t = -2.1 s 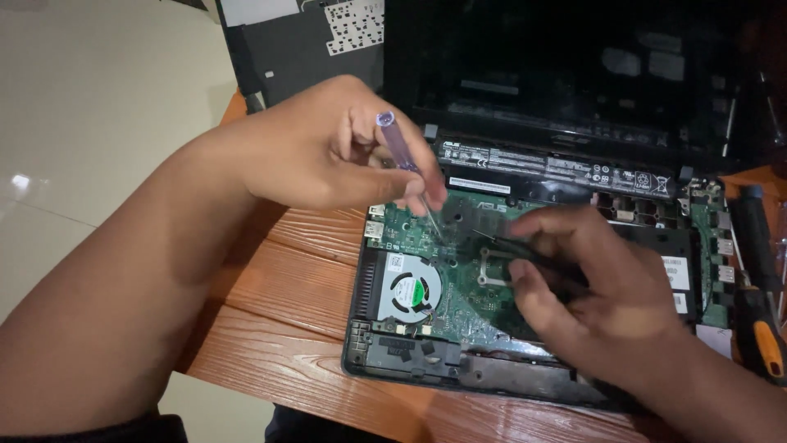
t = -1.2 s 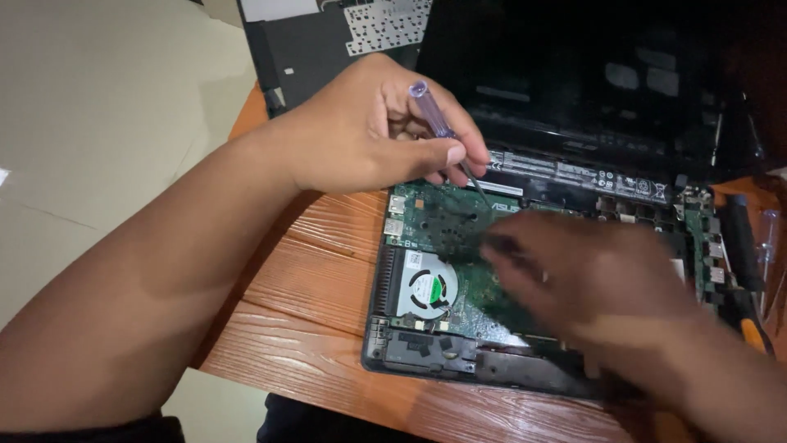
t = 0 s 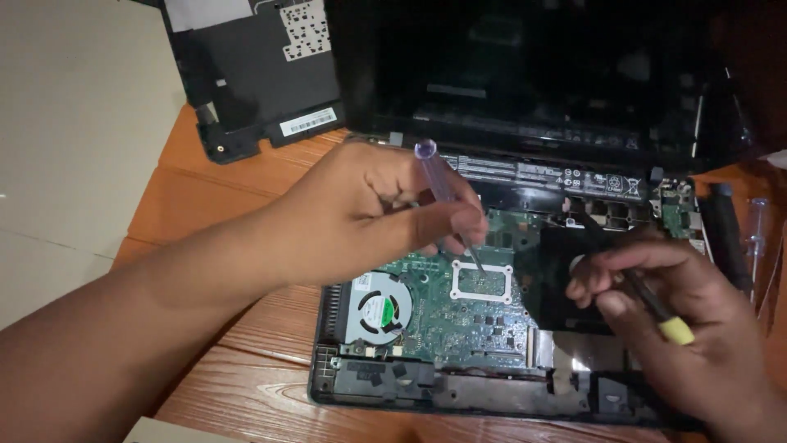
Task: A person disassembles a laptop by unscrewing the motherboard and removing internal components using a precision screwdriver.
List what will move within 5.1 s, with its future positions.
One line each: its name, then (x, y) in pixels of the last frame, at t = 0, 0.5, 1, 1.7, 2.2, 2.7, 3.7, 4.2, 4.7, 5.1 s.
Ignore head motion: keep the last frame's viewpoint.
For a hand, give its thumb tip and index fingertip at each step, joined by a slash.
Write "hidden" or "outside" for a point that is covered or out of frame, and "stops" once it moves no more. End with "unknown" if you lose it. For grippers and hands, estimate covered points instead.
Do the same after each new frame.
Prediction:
clear purple-handled screwdriver: (448, 202) (467, 230) (492, 276) (482, 265) (479, 260) (470, 254) (465, 248) (459, 245) stops
black precision screwdriver with yellow cap: (630, 278) (622, 290) (620, 283) (613, 285) (610, 287) (623, 283) stops
left hand: (472, 225)/(480, 235) (491, 248)/(503, 251) (505, 304)/(529, 281) (504, 282)/(518, 271) (500, 277)/(514, 266) (493, 270)/(510, 262) (489, 261)/(502, 261) (484, 258)/(498, 261) (486, 252)/(498, 256) (483, 250)/(499, 252)
right hand: (603, 299)/(602, 267) (635, 287)/(612, 284) (633, 276)/(607, 279) (635, 274)/(601, 275) (631, 278)/(592, 281) (646, 267)/(614, 276) (645, 270)/(614, 278) (650, 267)/(623, 278) stops

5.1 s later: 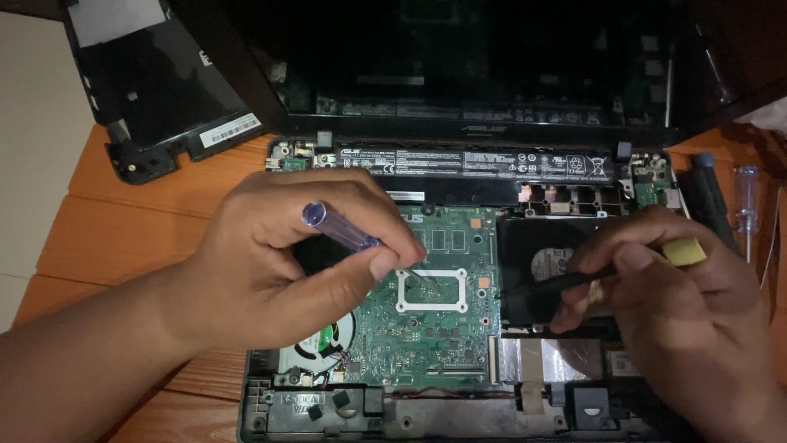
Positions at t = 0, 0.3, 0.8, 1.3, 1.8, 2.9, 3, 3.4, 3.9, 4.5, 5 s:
clear purple-handled screwdriver: (366, 244) (366, 243) (367, 245) (392, 277) (383, 256) (362, 202) (363, 203) (373, 216) (372, 217) (360, 232) (365, 274)
black precision screwdriver with yellow cap: (598, 274) (597, 275) (592, 279) (589, 283) (590, 271) (583, 243) (583, 243) (583, 243) (584, 244) (590, 262) (587, 302)
left hand: (396, 254)/(417, 255) (395, 253)/(416, 253) (396, 257)/(414, 256) (413, 300)/(432, 280) (408, 280)/(429, 263) (389, 210)/(406, 199) (389, 210)/(407, 200) (393, 226)/(415, 214) (396, 228)/(418, 216) (390, 237)/(410, 230) (386, 287)/(410, 280)
right hand: (624, 250)/(597, 266) (622, 250)/(599, 265) (614, 256)/(582, 270) (611, 261)/(572, 272) (616, 258)/(574, 265) (609, 240)/(564, 231) (608, 239)/(564, 232) (606, 238)/(562, 232) (607, 239)/(563, 232) (615, 255)/(565, 248) (608, 290)/(570, 290)

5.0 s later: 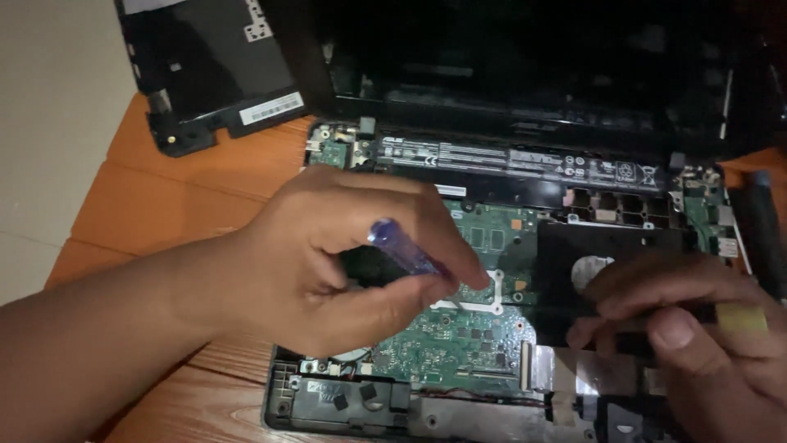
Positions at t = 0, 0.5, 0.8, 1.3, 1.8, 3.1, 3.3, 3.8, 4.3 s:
clear purple-handled screwdriver: (425, 267) (456, 317) (467, 328) (470, 331) (472, 331) (465, 319) stops
black precision screwdriver with yellow cap: (633, 316) (644, 364) (636, 371) (625, 377) (622, 388) (598, 362) stops
left hand: (448, 283)/(473, 278) (470, 338)/(502, 321) (474, 356)/(514, 336) (473, 355)/(516, 338) (475, 354)/(518, 337) (480, 340)/(510, 332) stops
right hand: (660, 306)/(614, 303) (689, 377)/(642, 366) (670, 370)/(615, 363) (645, 382)/(593, 372) (646, 386)/(598, 388) (562, 381)/(597, 342) (587, 364)/(551, 351) (598, 361)/(591, 336) (581, 392)/(653, 329)

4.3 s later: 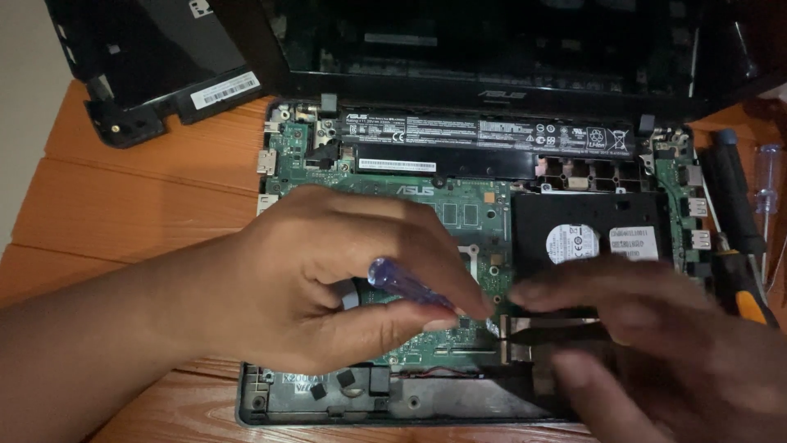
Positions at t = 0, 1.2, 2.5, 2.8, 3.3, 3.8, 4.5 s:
black precision screwdriver with yellow cap: (568, 332) (568, 280) (567, 351) (571, 350) (570, 338) (572, 289) (566, 283)
left hand: (451, 319)/(480, 306) (454, 337)/(486, 320) (451, 337)/(480, 320) (451, 336)/(484, 320) (453, 334)/(481, 319) (451, 338)/(481, 320) (453, 340)/(483, 322)
right hand: (558, 364)/(624, 296) (576, 274)/(587, 197) (544, 375)/(574, 365) (576, 349)/(547, 329) (573, 350)/(647, 257) (569, 298)/(621, 209) (559, 277)/(590, 211)

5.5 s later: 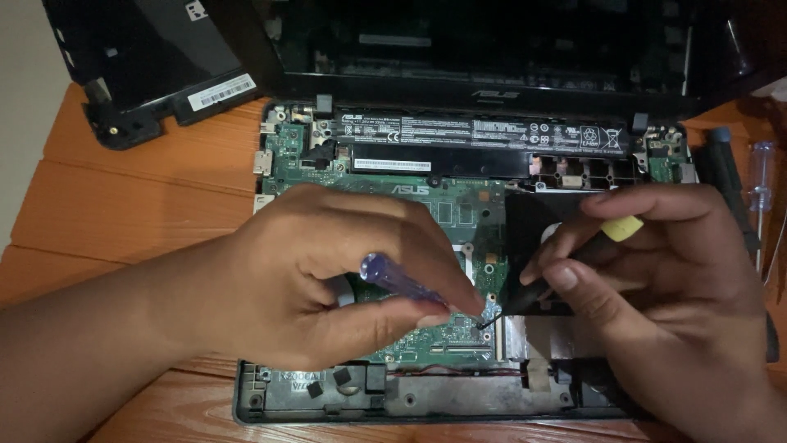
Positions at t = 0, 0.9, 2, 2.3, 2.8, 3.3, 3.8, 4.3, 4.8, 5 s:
clear purple-handled screwdriver: (422, 293) (408, 264) (404, 268) (400, 270) (404, 272) (399, 262) (409, 271) (380, 231) (370, 230) (390, 272)
black precision screwdriver with yellow cap: (563, 273) (570, 266) (586, 265) (590, 267) (588, 269) (583, 262) (570, 261) (574, 259) (583, 283) (581, 290)
left hand: (442, 319)/(474, 303) (431, 288)/(458, 274) (433, 285)/(457, 275) (430, 296)/(455, 284) (432, 300)/(459, 284) (426, 284)/(453, 268) (433, 288)/(456, 280) (415, 252)/(438, 252) (401, 230)/(426, 235) (417, 282)/(446, 284)
right hand: (555, 270)/(592, 211) (567, 248)/(616, 202) (625, 225)/(579, 255) (630, 221)/(581, 257) (625, 219)/(582, 258) (608, 222)/(576, 252) (595, 235)/(562, 253) (597, 236)/(566, 249) (616, 241)/(579, 268) (605, 257)/(573, 284)

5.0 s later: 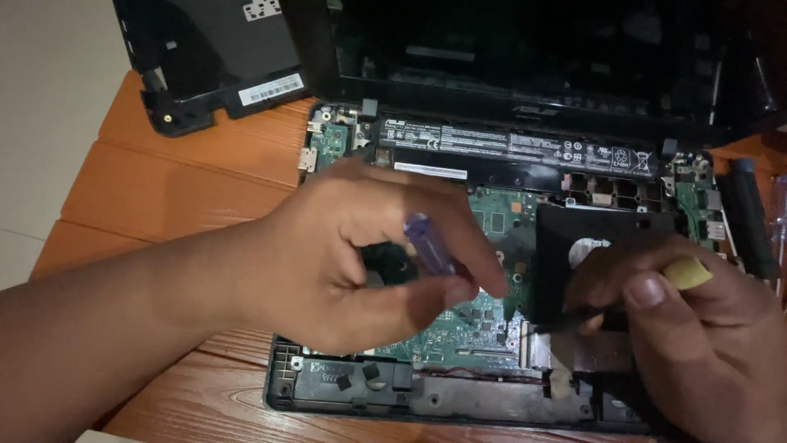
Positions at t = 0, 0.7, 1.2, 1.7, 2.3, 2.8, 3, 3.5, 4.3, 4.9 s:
clear purple-handled screwdriver: (444, 269) (393, 193) (403, 187) (406, 187) (400, 178) (396, 171) (396, 173) (395, 172) (396, 173) (403, 186)
black precision screwdriver with yellow cap: (609, 305) (670, 302) (512, 271) (516, 280) (486, 304) (497, 285) (507, 295) (496, 294) (500, 289) (508, 269)
left hand: (470, 281)/(499, 284) (422, 207)/(461, 224) (436, 195)/(464, 205) (438, 194)/(466, 203) (442, 188)/(467, 193) (439, 178)/(460, 185) (435, 181)/(460, 189) (437, 181)/(461, 186) (438, 183)/(464, 187) (445, 193)/(468, 198)
right hand: (635, 274)/(600, 299) (698, 285)/(662, 276) (529, 259)/(518, 255) (525, 279)/(515, 268) (494, 319)/(544, 239) (488, 309)/(469, 279) (468, 308)/(479, 276) (496, 307)/(538, 254) (486, 296)/(533, 233) (490, 277)/(567, 167)

